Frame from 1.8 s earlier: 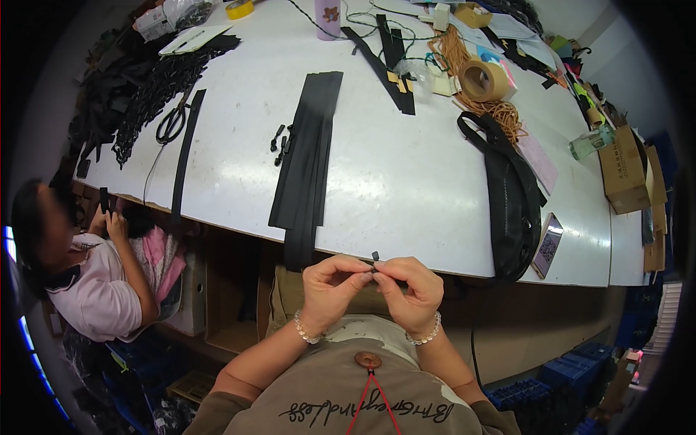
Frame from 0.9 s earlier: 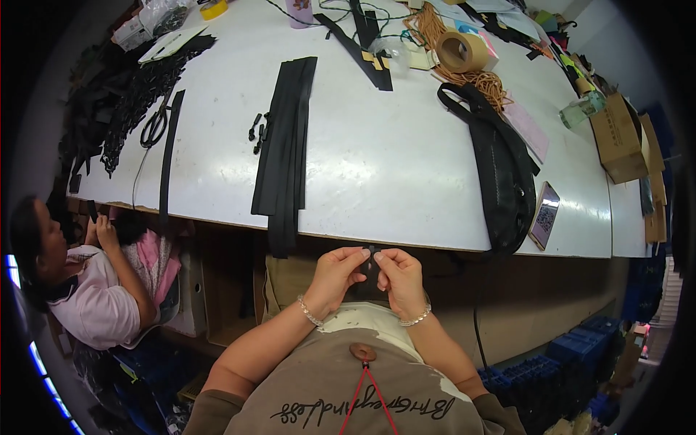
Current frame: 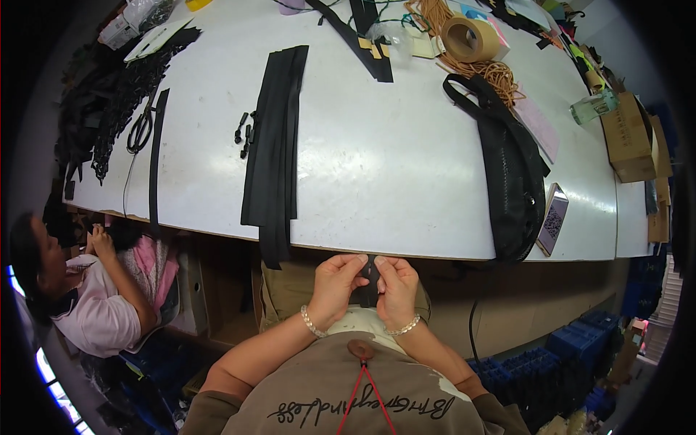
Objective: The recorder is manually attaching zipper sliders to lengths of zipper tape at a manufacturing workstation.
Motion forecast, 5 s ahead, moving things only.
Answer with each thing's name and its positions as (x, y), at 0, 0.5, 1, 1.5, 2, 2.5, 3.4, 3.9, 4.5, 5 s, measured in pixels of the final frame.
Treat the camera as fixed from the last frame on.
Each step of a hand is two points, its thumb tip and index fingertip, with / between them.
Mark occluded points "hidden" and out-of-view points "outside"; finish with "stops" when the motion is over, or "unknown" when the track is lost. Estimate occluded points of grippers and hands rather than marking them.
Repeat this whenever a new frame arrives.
black zipper tape: (367, 285) (367, 285) (374, 286) (372, 280) (358, 253) (351, 252) (369, 298) (374, 284) (352, 245) (150, 150)
black zipper slider: (371, 259) (372, 260) (375, 280) (372, 271) (353, 244) (347, 236) hidden hidden hidden hidden
left hand: (361, 258)/(365, 260) (361, 258)/(364, 259) (363, 283)/(364, 278) (363, 278)/(365, 269) (348, 245)/(355, 229) (337, 232)/(336, 225) (357, 243)/(361, 264) (359, 240)/(372, 249) (324, 187)/(341, 183) (143, 93)/(153, 92)
right hand: (379, 260)/(380, 262) (379, 260)/(379, 262) (383, 281)/(385, 277) (383, 278)/(387, 273) (371, 243)/(357, 219) (363, 231)/(347, 227) (369, 269)/(354, 266) (375, 260)/(362, 257) (359, 244)/(351, 243) (351, 245)/(348, 224)

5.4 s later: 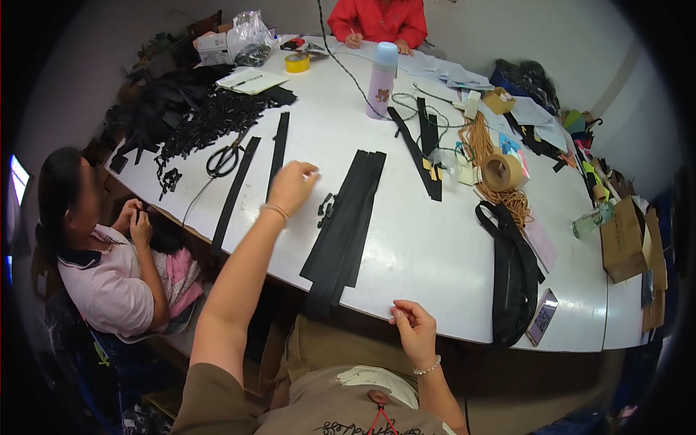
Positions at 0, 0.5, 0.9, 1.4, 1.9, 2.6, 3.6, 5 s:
black zipper tape: hidden hidden hidden (351, 181) (345, 196) (426, 328) (417, 335) (417, 347)
black zipper slider: hidden hidden hidden hidden hidden hidden (388, 293) (412, 319)
left hand: (318, 179)/(309, 167) (307, 190)/(286, 174) (332, 205)/(327, 191) (356, 197)/(350, 195) (352, 188)/(348, 189) (369, 234)/(367, 229) (388, 287)/(397, 272) (394, 296)/(407, 294)
right hand: (399, 313)/(397, 305) (398, 308)/(393, 302) (397, 306)/(393, 302) (397, 307)/(393, 302) (397, 304)/(391, 300) (453, 293)/(443, 284) (423, 310)/(420, 304) (419, 320)/(417, 314)

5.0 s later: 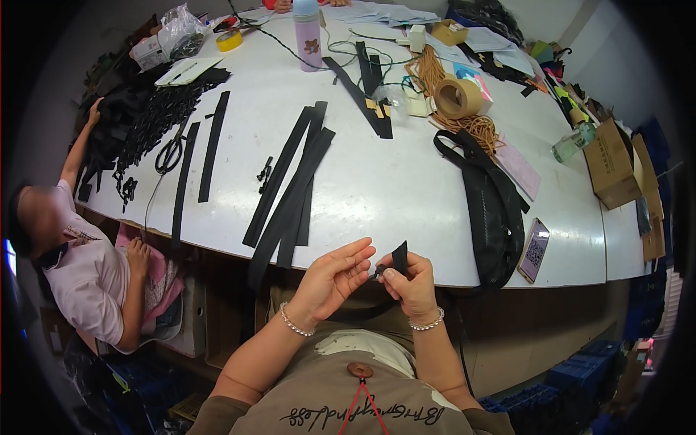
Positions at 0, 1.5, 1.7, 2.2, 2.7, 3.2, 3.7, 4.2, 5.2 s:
black zipper tape: (389, 302) (395, 303) (391, 300) (390, 300) (388, 301) (385, 298) (375, 298) (381, 288) (382, 305)
black zipper slider: (377, 271) (370, 252) (368, 253) (370, 255) (368, 254) (372, 261) (385, 256) (372, 250) (371, 254)
left hand: (350, 248)/(368, 244) (357, 256)/(364, 246) (362, 262)/(366, 248) (366, 262)/(367, 248) (368, 262)/(367, 244) (370, 267)/(374, 255) (376, 261)/(383, 262) (365, 252)/(374, 252) (363, 264)/(368, 251)
right hand: (386, 271)/(382, 265) (404, 273)/(400, 269) (397, 261)/(386, 262) (399, 258)/(385, 259) (388, 266)/(385, 261) (385, 265)/(383, 260) (385, 266)/(386, 264) (386, 264)/(388, 262) (375, 278)/(377, 274)

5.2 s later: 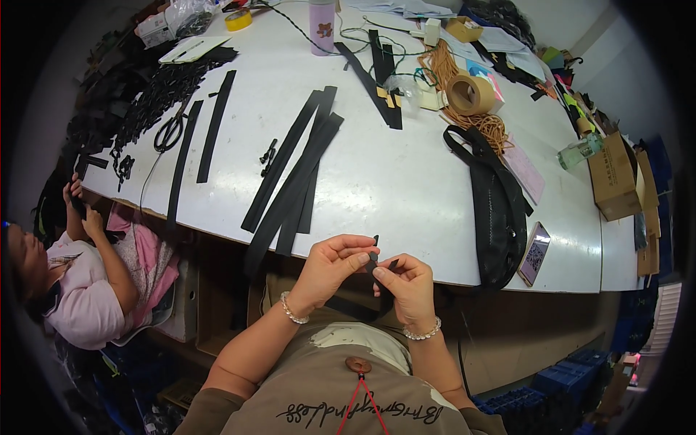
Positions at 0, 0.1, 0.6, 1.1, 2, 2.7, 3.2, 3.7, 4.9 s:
black zipper tape: (384, 299) (384, 299) (382, 305) (378, 306) (377, 309) (372, 301) (367, 293) (362, 295) (360, 288)
left hand: (367, 256)/(372, 243) (367, 257)/(373, 243) (366, 263)/(372, 250) (366, 264)/(372, 254) (362, 263)/(370, 261) (369, 263)/(376, 245) (360, 254)/(369, 239) (363, 256)/(373, 246) (355, 244)/(368, 239)
right hand: (379, 271)/(380, 267) (379, 271)/(381, 269) (380, 274)/(382, 275) (377, 274)/(379, 276) (373, 272)/(373, 274) (377, 258)/(376, 260) (378, 263)/(375, 261) (380, 261)/(382, 266) (374, 255)/(374, 260)

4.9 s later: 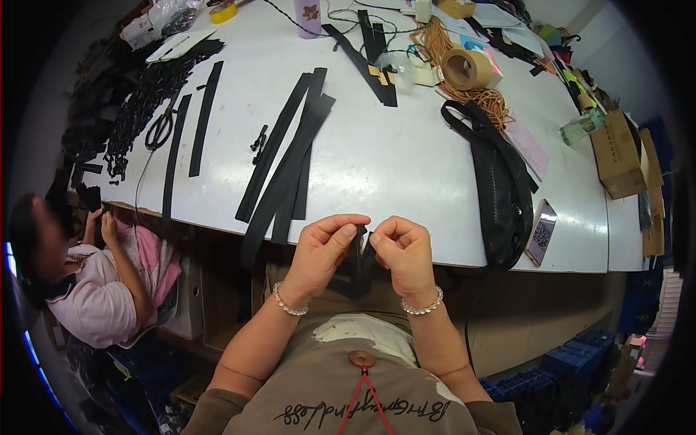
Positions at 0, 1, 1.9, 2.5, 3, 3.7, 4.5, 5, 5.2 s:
black zipper slider: (361, 229) (365, 238) (368, 253) (368, 252) (368, 260) (371, 244) (370, 250) (373, 247) (371, 238)
left hand: (352, 228)/(365, 222) (359, 238)/(372, 234) (361, 251)/(373, 250) (358, 255)/(368, 248) (361, 263)/(362, 255) (366, 254)/(368, 243) (368, 259)/(366, 246) (370, 257)/(370, 246) (365, 252)/(367, 244)
right hand: (372, 238)/(373, 244) (375, 247)/(373, 248) (374, 258)/(377, 266) (372, 265)/(372, 268) (371, 271)/(379, 275) (377, 259)/(379, 247) (377, 257)/(377, 243) (381, 255)/(383, 242) (375, 250)/(378, 238)

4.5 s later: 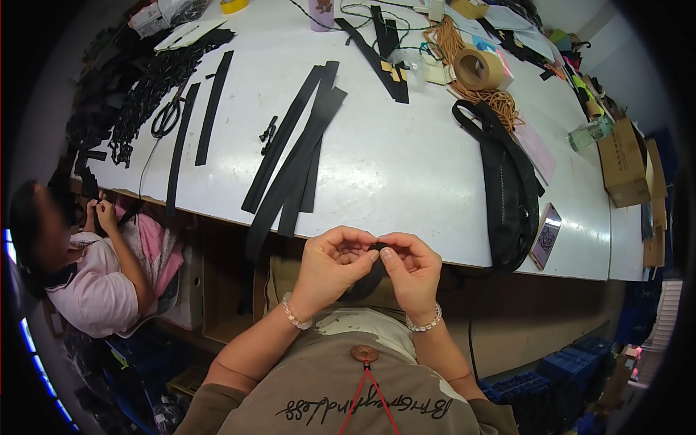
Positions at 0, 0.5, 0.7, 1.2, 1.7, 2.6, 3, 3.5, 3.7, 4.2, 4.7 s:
black zipper tape: (370, 277) (372, 278) (367, 271) (359, 266) (360, 271) (361, 277) (359, 273) (362, 277) (362, 278) (362, 285) (365, 292)
black zipper slider: (378, 246) (382, 243) (380, 234) (367, 234) (370, 242) (372, 249) (364, 240) (369, 246) (370, 250) (368, 258) (369, 266)
left hand: (377, 255)/(375, 242) (378, 253)/(379, 242) (374, 248)/(376, 240) (362, 237)/(367, 228) (364, 245)/(374, 237) (365, 252)/(373, 244) (361, 247)/(368, 238) (362, 250)/(368, 242) (362, 252)/(368, 245) (361, 265)/(371, 254) (364, 274)/(370, 261)
right hand: (386, 253)/(386, 240) (389, 251)/(392, 238) (384, 246)/(387, 234) (376, 246)/(373, 247) (372, 254)/(376, 260) (373, 258)/(379, 264) (374, 252)/(373, 256) (372, 257)/(374, 262) (374, 257)/(374, 263) (377, 266)/(374, 271) (377, 270)/(376, 269)

